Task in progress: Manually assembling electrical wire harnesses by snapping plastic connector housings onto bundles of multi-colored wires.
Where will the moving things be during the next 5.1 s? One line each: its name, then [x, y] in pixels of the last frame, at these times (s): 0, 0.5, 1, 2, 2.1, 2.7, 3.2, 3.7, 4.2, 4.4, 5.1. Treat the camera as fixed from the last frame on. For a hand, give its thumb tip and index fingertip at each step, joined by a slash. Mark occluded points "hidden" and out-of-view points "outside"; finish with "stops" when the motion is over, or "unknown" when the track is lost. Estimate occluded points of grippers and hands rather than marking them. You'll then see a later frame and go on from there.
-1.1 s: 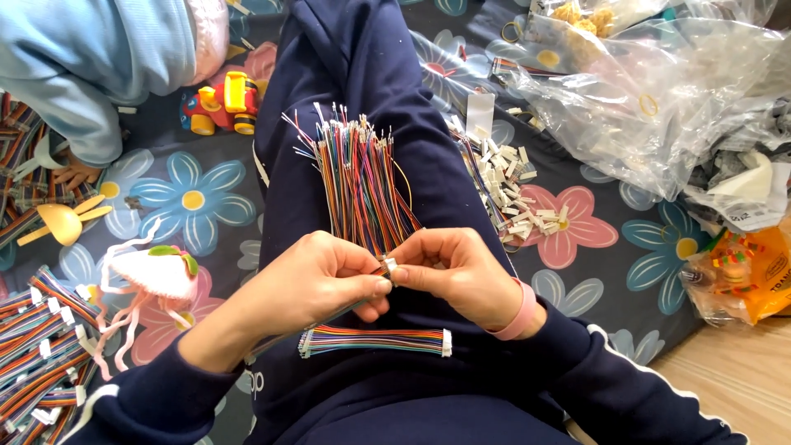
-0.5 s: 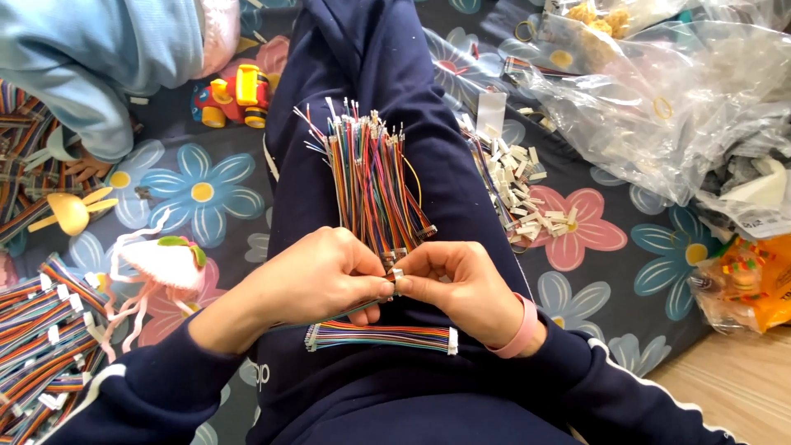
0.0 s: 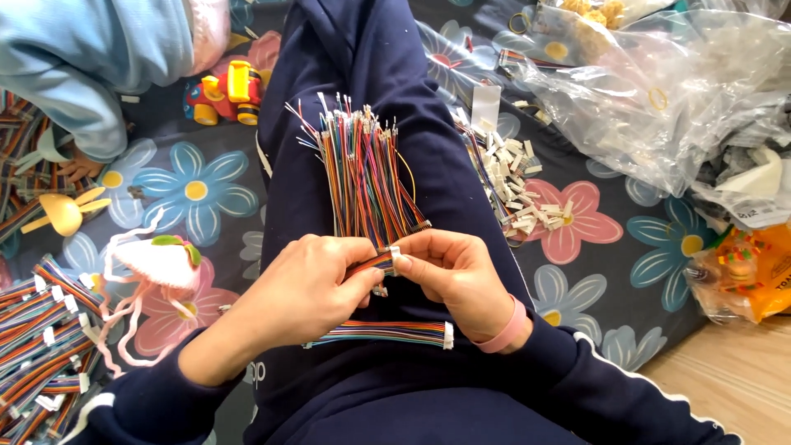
multi-colored wire harness with white connector: [361, 267] [365, 351] [372, 353] stops
multi-colored wire ribbon: hidden hidden [377, 227] [395, 183] [376, 183] [352, 211] [387, 299] [382, 297] [375, 301] [376, 306] [370, 303]
left hand: [373, 275]/[363, 298] [365, 287]/[342, 300] [378, 272]/[369, 298] [401, 270]/[430, 244] [411, 267]/[438, 241] [332, 184]/[361, 184] [411, 255]/[426, 254] [407, 255]/[422, 250] [402, 256]/[418, 256] stops
right hand: [398, 262]/[396, 255] [438, 319]/[432, 327] [401, 281]/[411, 314] [417, 281]/[405, 286] [417, 277]/[408, 281] [410, 289]/[404, 296] [432, 209]/[403, 233] [419, 204]/[406, 231] [406, 205]/[417, 237] [400, 208]/[394, 236] [405, 207]/[400, 239]

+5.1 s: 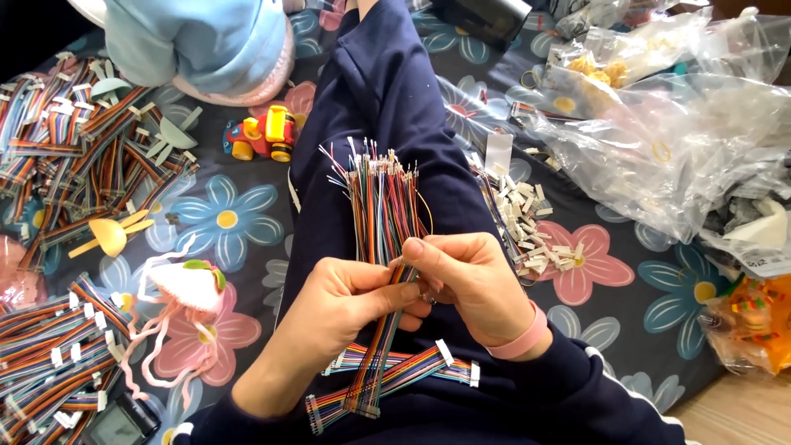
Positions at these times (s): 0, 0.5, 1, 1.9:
right hand: [418, 247]/[412, 276] [418, 249]/[397, 274] [413, 253]/[390, 273] [421, 250]/[400, 278]

